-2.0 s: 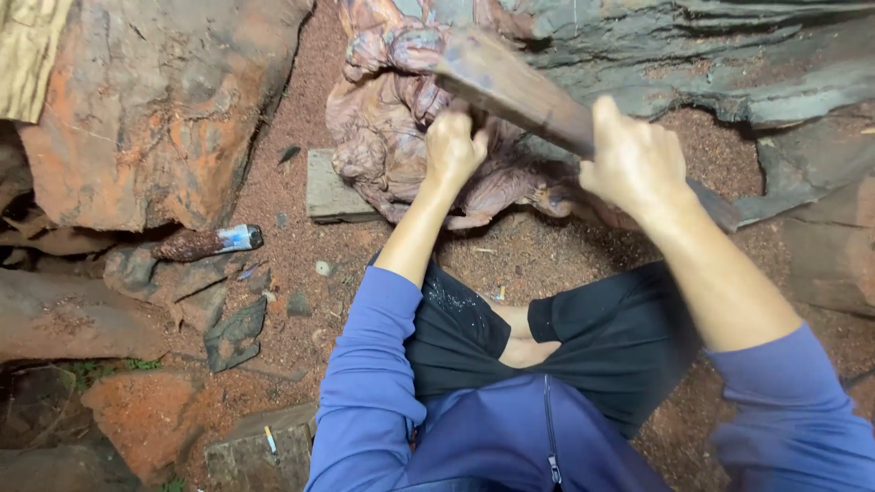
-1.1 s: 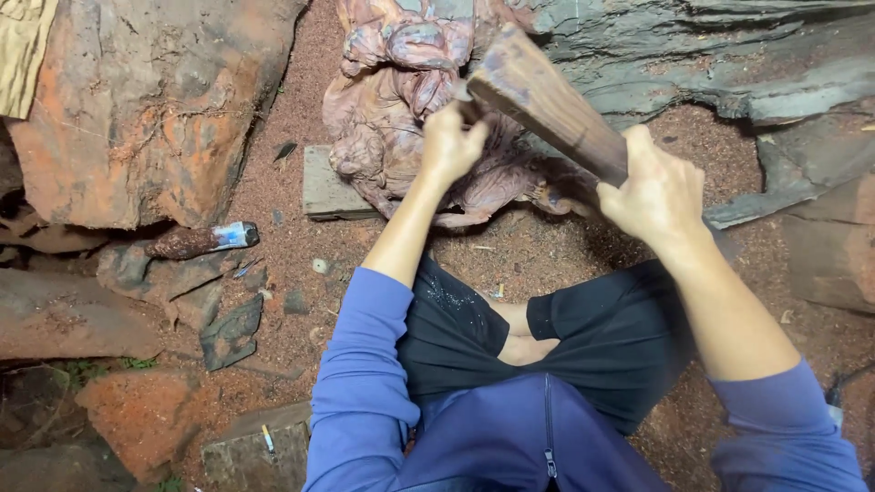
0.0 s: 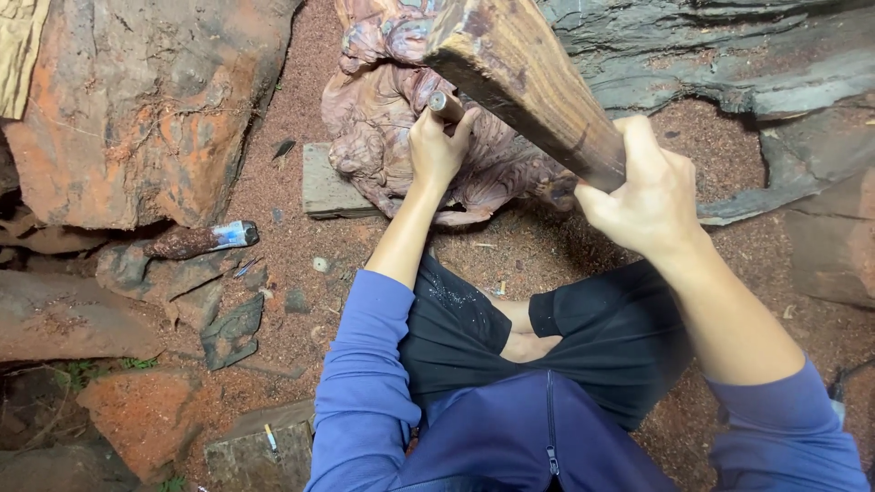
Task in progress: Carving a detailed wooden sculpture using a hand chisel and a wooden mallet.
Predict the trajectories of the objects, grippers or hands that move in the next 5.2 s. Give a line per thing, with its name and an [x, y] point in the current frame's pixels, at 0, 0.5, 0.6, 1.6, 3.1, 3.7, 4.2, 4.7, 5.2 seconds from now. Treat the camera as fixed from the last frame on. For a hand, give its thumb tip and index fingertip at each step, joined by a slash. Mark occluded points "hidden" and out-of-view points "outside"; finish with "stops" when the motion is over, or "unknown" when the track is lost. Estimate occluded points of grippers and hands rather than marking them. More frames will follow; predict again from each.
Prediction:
wooden club mallet: [567, 126] [550, 115] [543, 110] [567, 112] [524, 165] [600, 191] [553, 298] stops
wood-handled chisel: [448, 112] [450, 118] [453, 114] [469, 111] hidden [474, 173] [399, 216] [406, 229] [415, 230]
left hand: [481, 113]/[457, 107] [480, 111]/[462, 119] [480, 112]/[462, 120] [482, 113]/[469, 108] [461, 148]/[460, 139] [489, 168]/[487, 162] [386, 202]/[388, 191] [395, 214]/[393, 209] [402, 219]/[403, 213]
right hand: [576, 178]/[606, 141] [567, 172]/[595, 129] [566, 165]/[589, 127] [602, 142]/[613, 115] [567, 176]/[564, 148] [614, 238]/[630, 198] [554, 318]/[565, 290] [614, 432]/[609, 444] [648, 473]/[686, 491]

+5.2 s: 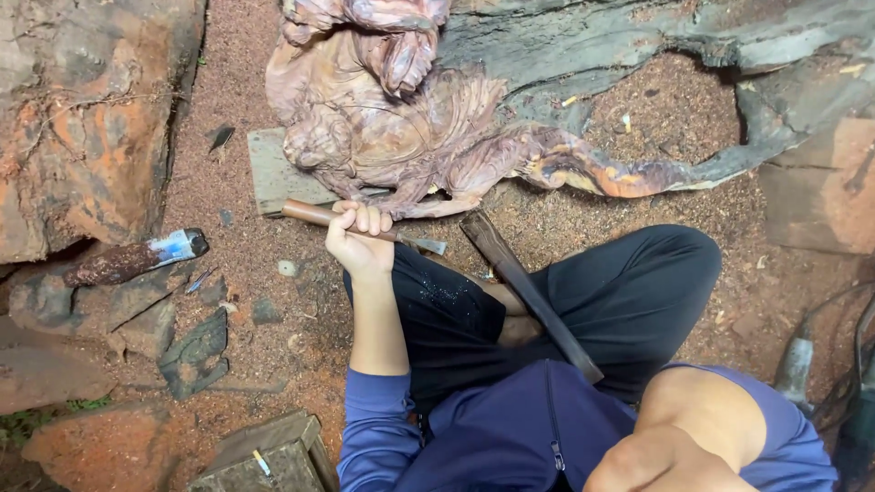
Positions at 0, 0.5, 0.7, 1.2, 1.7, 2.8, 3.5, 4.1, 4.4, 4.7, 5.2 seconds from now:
wooden club mallet: [529, 295] [529, 295] [529, 295] [529, 295] [529, 295] [529, 295] [530, 285] [604, 310] [773, 304] [856, 294] [851, 268]
wood-handled chisel: [364, 227] [361, 218] [360, 218] [359, 219] [366, 221] [365, 224] [360, 225] [499, 169] [622, 205] [623, 176] [633, 155]
left hand: [348, 215]/[348, 208] [347, 209]/[348, 203] [346, 207]/[349, 202] [345, 209]/[350, 204] [352, 206]/[354, 203] [351, 212]/[358, 208] [340, 213]/[353, 210] [521, 153]/[508, 168] [652, 189]/[641, 192] [652, 158]/[639, 171] [656, 139]/[651, 149]
right hand: outside [573, 473]/[612, 482] [550, 481]/[586, 489] [508, 466]/[540, 468] [535, 470]/[556, 475] [510, 402]/[522, 395] [537, 305]/[551, 268] [626, 386]/[623, 352] [724, 361]/[734, 335] [737, 329]/[755, 308] [702, 270]/[707, 263]

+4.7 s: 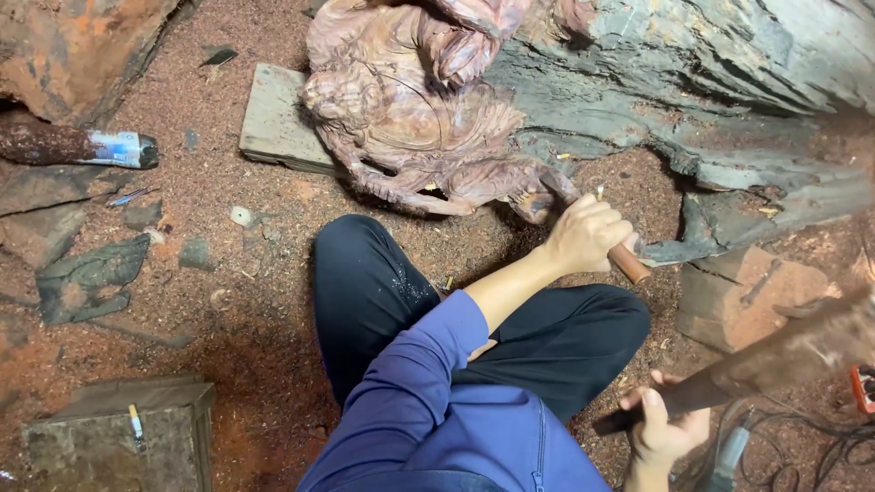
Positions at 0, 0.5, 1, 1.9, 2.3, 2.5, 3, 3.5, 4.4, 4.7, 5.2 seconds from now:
wooden club mallet: [731, 379] [739, 358] [752, 389] [695, 299] [688, 293] [752, 419] [729, 370] [708, 340] [644, 299] [613, 305] [651, 244]
wood-handled chisel: [604, 239] [613, 225] [596, 221] [607, 225] [611, 220] [614, 222] [610, 222] [593, 248] [588, 239] [485, 133] [508, 141]
left hand: [632, 233]/[618, 239] [634, 219]/[628, 225] [626, 208]/[612, 220] [638, 223]/[623, 224] [636, 213]/[625, 218] [638, 216]/[628, 220] [632, 213]/[625, 217] [623, 238]/[611, 246] [596, 221]/[604, 221] [494, 99]/[497, 123] [526, 120]/[517, 139]
right hand: [648, 389]/[664, 374] [638, 334]/[643, 329] [697, 370]/[704, 362] [628, 342]/[650, 339] [626, 334]/[638, 335] [657, 375]/[689, 369] [638, 332]/[641, 337] [620, 365]/[627, 364] [595, 339]/[605, 334] [581, 348]/[592, 330] [626, 281]/[641, 250]

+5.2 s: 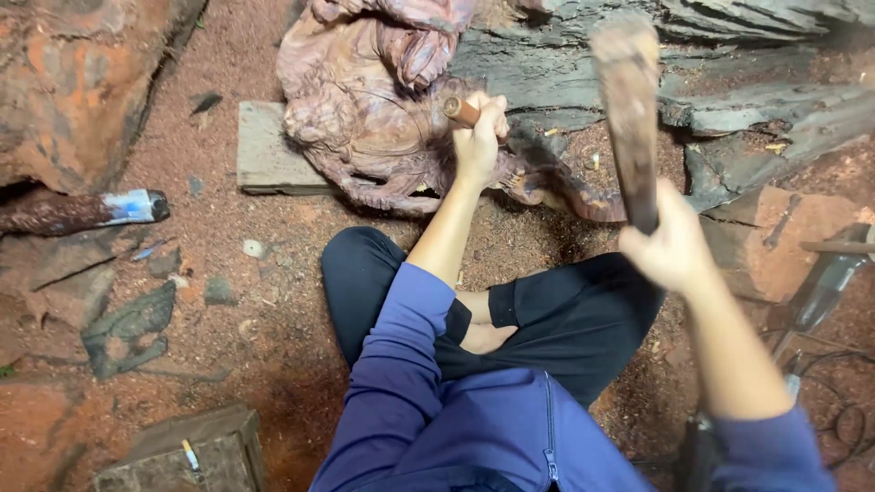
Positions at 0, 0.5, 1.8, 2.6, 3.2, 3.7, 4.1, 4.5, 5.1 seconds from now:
wooden club mallet: [638, 191] hidden [646, 240] [636, 148] [649, 286] [638, 260] [660, 255] [680, 255] [706, 270]
wood-handled chisel: [483, 122] [491, 115] [484, 142] [533, 182] [576, 217] [572, 193] [584, 185] [586, 181] [588, 199]
left hand: [496, 98]/[491, 118] [509, 92]/[507, 110] [497, 131]/[499, 121] [496, 139]/[498, 140] [608, 202]/[588, 209] [595, 183]/[583, 185] [597, 180]/[599, 178] [605, 181]/[601, 174] [610, 198]/[604, 192]

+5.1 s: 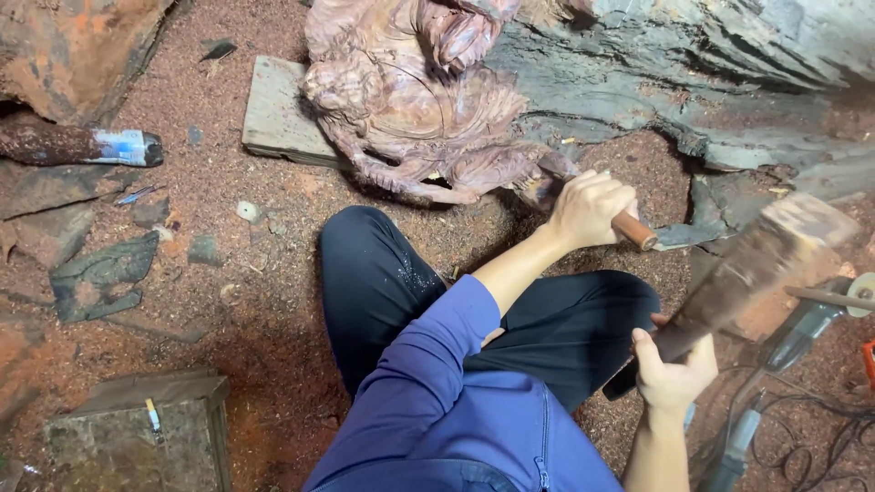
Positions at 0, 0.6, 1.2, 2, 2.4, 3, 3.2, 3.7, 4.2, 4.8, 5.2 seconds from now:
wooden club mallet: [711, 303] [675, 291] [778, 367] [714, 292] [737, 281] [730, 264] [784, 270] [770, 245] [684, 272] [633, 280] [624, 275]
wood-handled chisel: [606, 212] [605, 205] [660, 221] [660, 201] [662, 178] [653, 161] [658, 190] [650, 163] [592, 134] [486, 108] [491, 123]
left hand: [627, 214]/[624, 207] [640, 191]/[625, 201] [680, 219]/[677, 217] [670, 211]/[676, 198] [686, 181]/[682, 179] [675, 164]/[674, 162] [680, 175]/[680, 180] [665, 167]/[672, 159] [619, 136]/[620, 124] [507, 98]/[471, 80] [511, 113]/[489, 95]
right hand: [634, 327]/[659, 326] [622, 322]/[648, 310] [705, 352]/[720, 338] [659, 315]/[667, 312] [688, 313]/[712, 301] [690, 307]/[709, 296] [696, 300]/[716, 287] [695, 293]/[716, 280] [645, 301]/[666, 298] [613, 303]/[618, 294] [608, 297]/[622, 281]

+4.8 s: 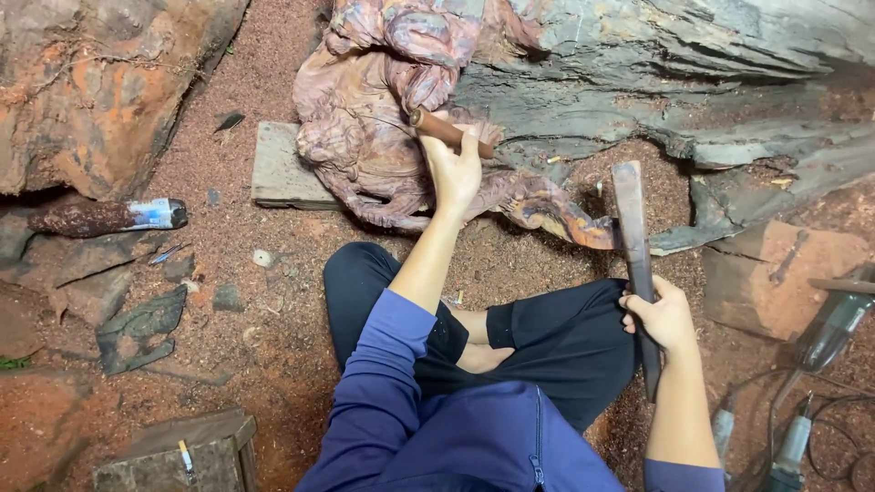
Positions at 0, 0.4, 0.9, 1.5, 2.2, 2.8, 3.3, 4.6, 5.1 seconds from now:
wooden club mallet: [638, 273] [627, 269] [636, 109] [641, 110] [638, 145] [659, 155] hidden [766, 344] [726, 236]
wood-handled chisel: [462, 139] [469, 151] [486, 153] [492, 150] [523, 143] [523, 134] [532, 123] [617, 227] [617, 177]
left hand: [477, 128]/[446, 120] [484, 140]/[463, 129] [502, 151]/[483, 141] [509, 149]/[484, 141] [544, 148]/[526, 127] [532, 142]/[522, 123] [546, 132]/[535, 109] [643, 217]/[631, 222] [634, 170]/[637, 168]
right hand: [624, 299]/[628, 290] [615, 292]/[627, 276] [592, 93]/[610, 105] [608, 87]/[623, 88] [652, 138]/[667, 134] [667, 194]/[691, 168] unknown

